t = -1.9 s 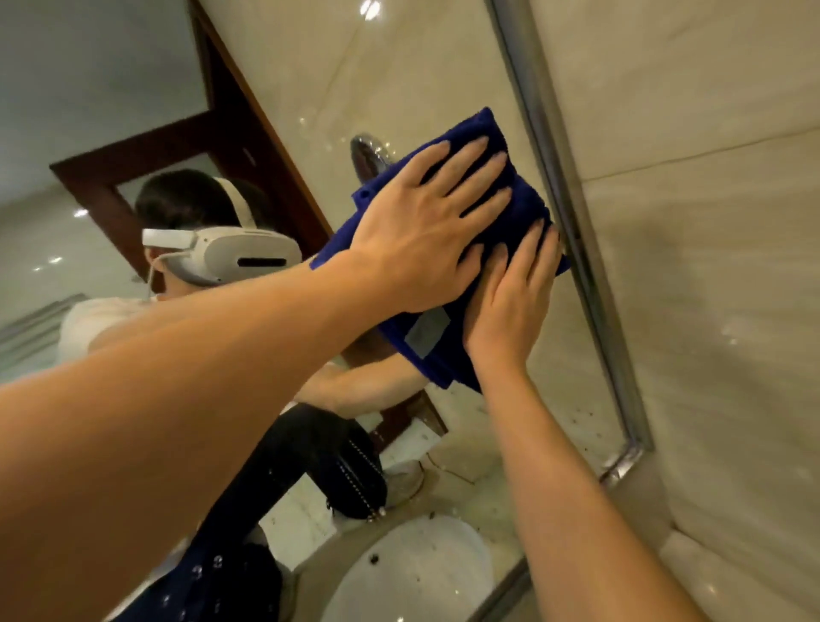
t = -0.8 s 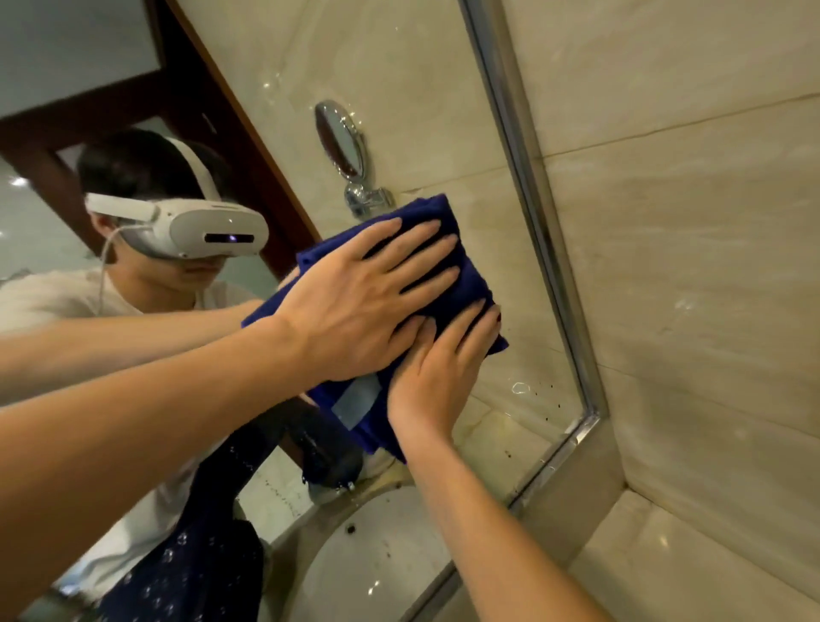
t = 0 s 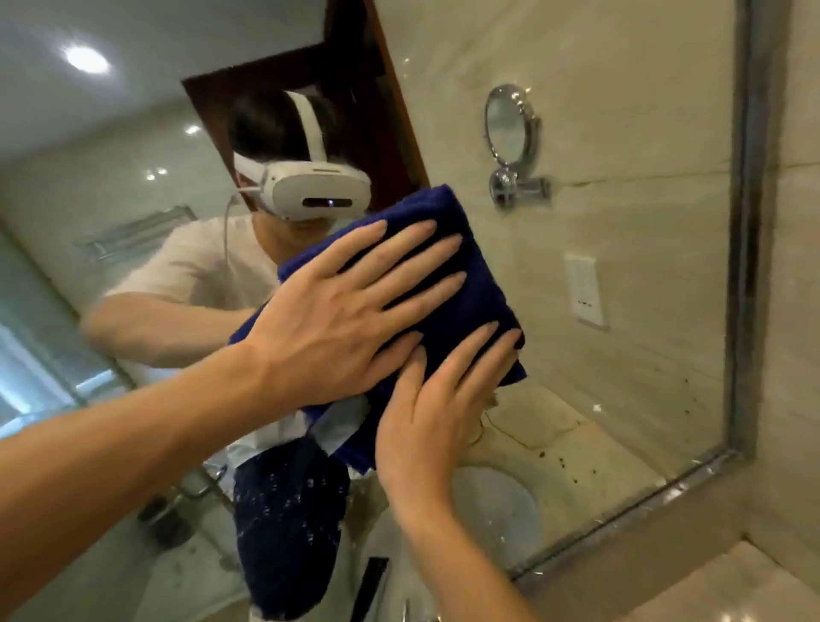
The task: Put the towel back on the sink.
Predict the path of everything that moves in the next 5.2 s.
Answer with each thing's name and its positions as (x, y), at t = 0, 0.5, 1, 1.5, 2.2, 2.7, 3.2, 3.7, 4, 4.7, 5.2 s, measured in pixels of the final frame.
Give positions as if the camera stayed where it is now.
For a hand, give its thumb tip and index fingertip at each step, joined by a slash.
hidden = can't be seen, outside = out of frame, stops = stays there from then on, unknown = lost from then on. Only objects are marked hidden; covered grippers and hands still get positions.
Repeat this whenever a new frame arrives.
blue towel: (395, 323) (308, 228) (124, 404) outside (178, 415) (177, 420) (384, 295) (585, 21) (620, 4) (579, 111) (575, 293)
left hand: (417, 322)/(452, 257) (305, 215)/(303, 130) (142, 427)/(87, 361) outside (197, 422)/(112, 359) (186, 422)/(102, 364) (387, 299)/(333, 231) outside outside (582, 111)/(565, 16) (555, 303)/(513, 247)
right hand: (420, 352)/(495, 321) (347, 233)/(417, 185) (156, 409)/(176, 326) outside (221, 400)/(239, 313) (231, 402)/(236, 316) (429, 279)/(438, 193) (633, 20)/outside outside (624, 110)/(667, 11) (628, 288)/(640, 258)

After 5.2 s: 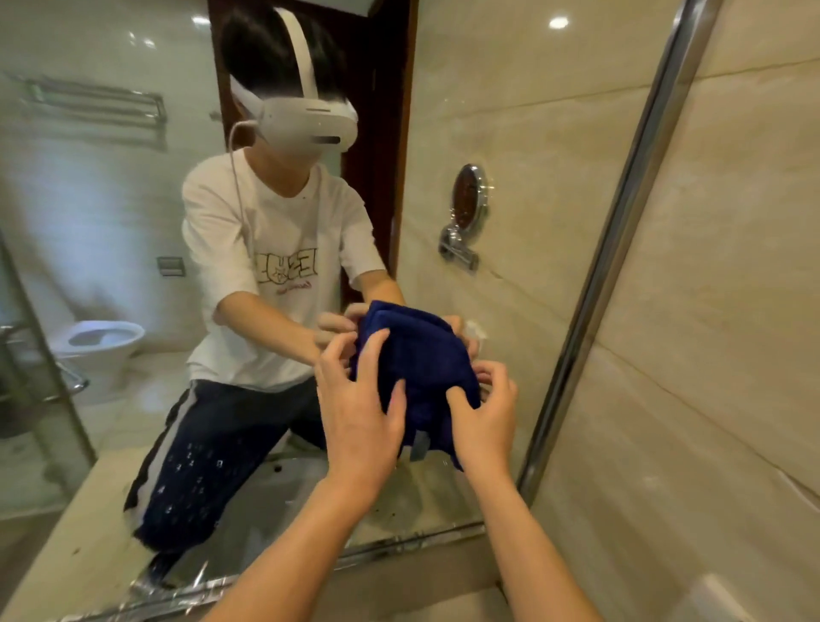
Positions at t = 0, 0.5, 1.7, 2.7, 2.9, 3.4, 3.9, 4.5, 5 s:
blue towel: (413, 378) (426, 513) outside (451, 487) (437, 480) (454, 352) (400, 244) (389, 195) (264, 263)
left hand: (396, 380)/(380, 328) (379, 490)/(384, 455) (396, 534)/(412, 546) (381, 415)/(382, 393) (375, 390)/(375, 374) (398, 260)/(390, 253) (331, 114)/(332, 133) (389, 200)/(398, 123) (265, 269)/(255, 201)
right hand: (454, 387)/(465, 372) (455, 476)/(466, 458) (519, 538)/(466, 553) (516, 441)/(509, 423) (487, 474)/(485, 439) (527, 297)/(536, 296) (430, 216)/(464, 199) (422, 161)/(452, 149) (282, 220)/(306, 218)

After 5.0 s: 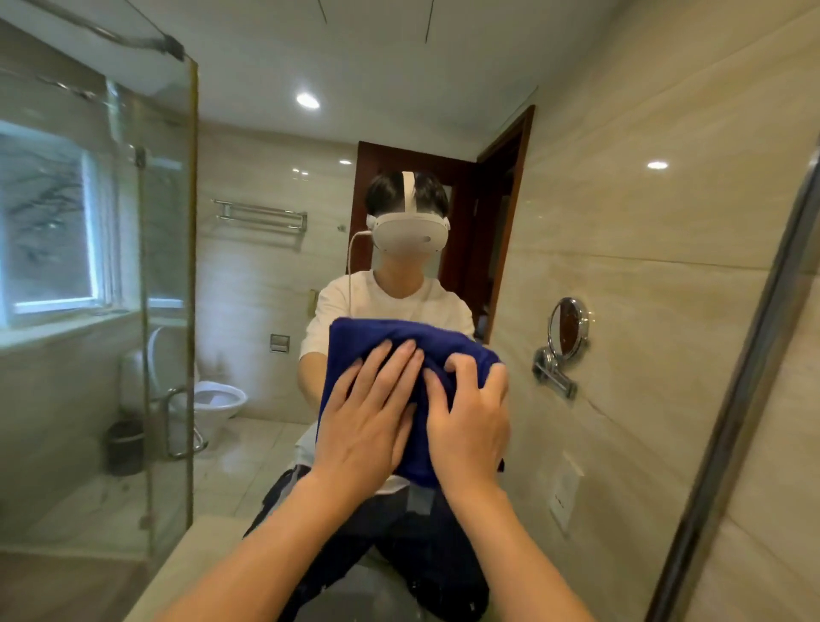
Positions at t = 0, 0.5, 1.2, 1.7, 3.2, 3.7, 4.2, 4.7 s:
blue towel: (410, 398) (304, 439) (100, 470) (6, 400) (99, 590) (134, 593) (176, 586) (148, 577)
left hand: (408, 401)/(411, 348) (299, 447)/(292, 393) (94, 463)/(91, 428) outside (50, 568)/(20, 577) (87, 571)/(76, 570) (154, 569)/(140, 562) (119, 554)/(105, 568)
right hand: (432, 368)/(447, 365) (327, 418)/(336, 401) (126, 446)/(136, 435) (22, 365)/(40, 340) (134, 578)/(167, 599) (188, 561)/(211, 579) (230, 564)/(227, 569) (183, 545)/(205, 545)

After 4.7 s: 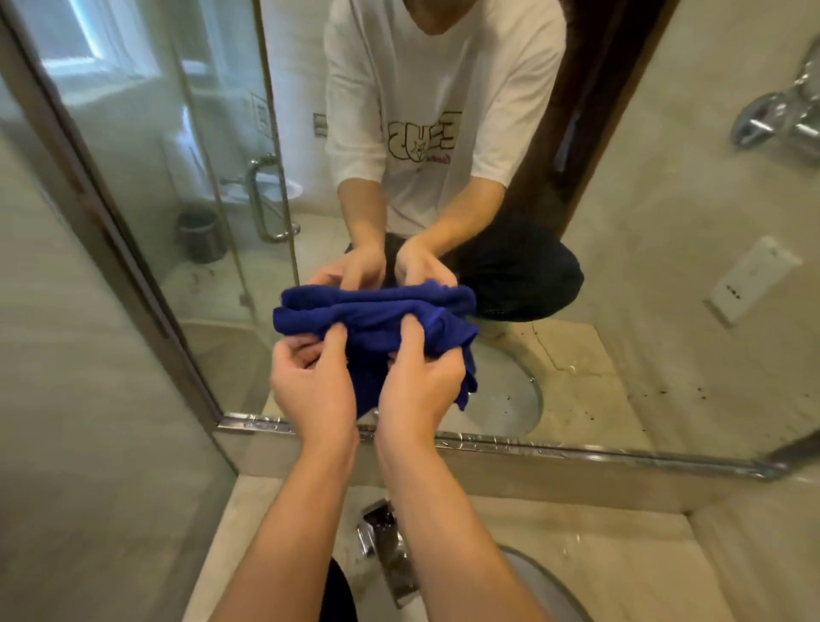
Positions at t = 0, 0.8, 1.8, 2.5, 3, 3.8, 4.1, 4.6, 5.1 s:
blue towel: (375, 344) (518, 327) (763, 324) (659, 350) (678, 363) (811, 322) outside outside outside
left hand: (339, 320)/(324, 333) (467, 297)/(454, 316) (760, 292)/(743, 314) (631, 331)/(617, 344) (685, 363)/(689, 365) outside outside outside outside
right hand: (408, 314)/(422, 315) (569, 293)/(545, 312) (817, 309)/(781, 322) (705, 331)/(694, 334) (727, 368)/(690, 370) outside/(810, 332) outside outside outside

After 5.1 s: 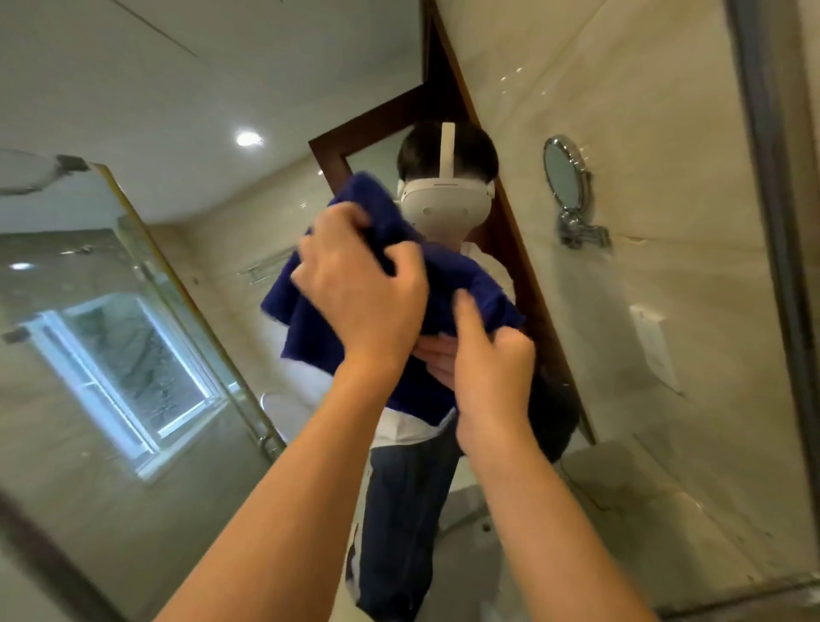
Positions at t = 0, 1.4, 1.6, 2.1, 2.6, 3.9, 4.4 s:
blue towel: (391, 301) (644, 377) (631, 425) (707, 405) (653, 457) (425, 555) (375, 576)
left hand: (395, 242)/(370, 224) (679, 372)/(683, 351) (668, 418)/(664, 408) (775, 431)/(770, 391) (711, 457)/(702, 438) (446, 569)/(439, 547) (370, 581)/(369, 568)
right hand: (461, 295)/(440, 322) (722, 399)/(698, 401) (709, 440)/(680, 439) (769, 454)/(721, 445) (744, 472)/(701, 466) (479, 574)/(463, 562) (436, 581)/(425, 573)

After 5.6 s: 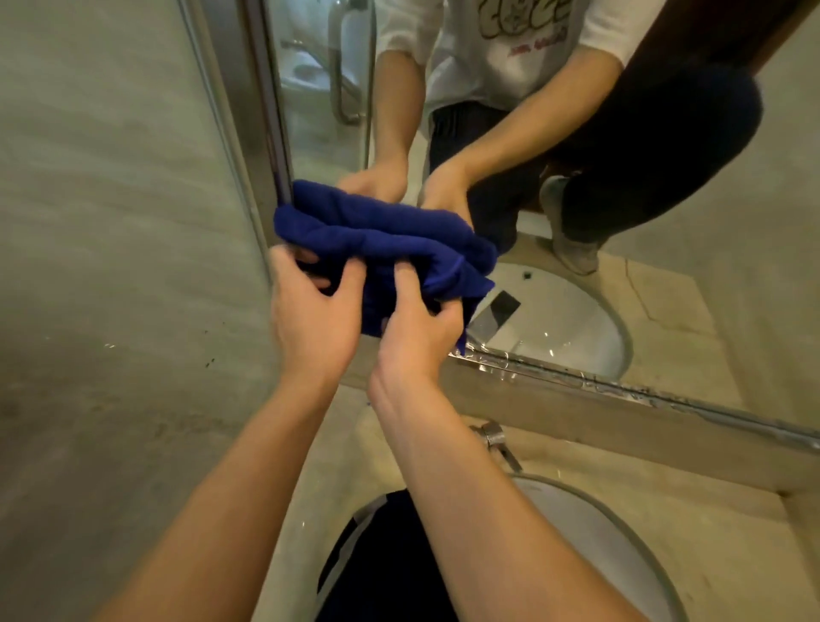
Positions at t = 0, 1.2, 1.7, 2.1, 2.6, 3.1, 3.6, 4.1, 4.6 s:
blue towel: (384, 267) (469, 295) (685, 350) (505, 301) (753, 370) outside outside outside outside
left hand: (363, 254)/(320, 252) (451, 284)/(416, 287) (661, 355)/(618, 341) (472, 301)/(443, 306) (728, 369)/(690, 359) outside/(790, 382) outside outside/(810, 384) outside
right hand: (398, 257)/(430, 254) (488, 298)/(502, 297) (708, 347)/(729, 340) (528, 311)/(536, 295) (797, 376)/(806, 363) outside outside outside outside

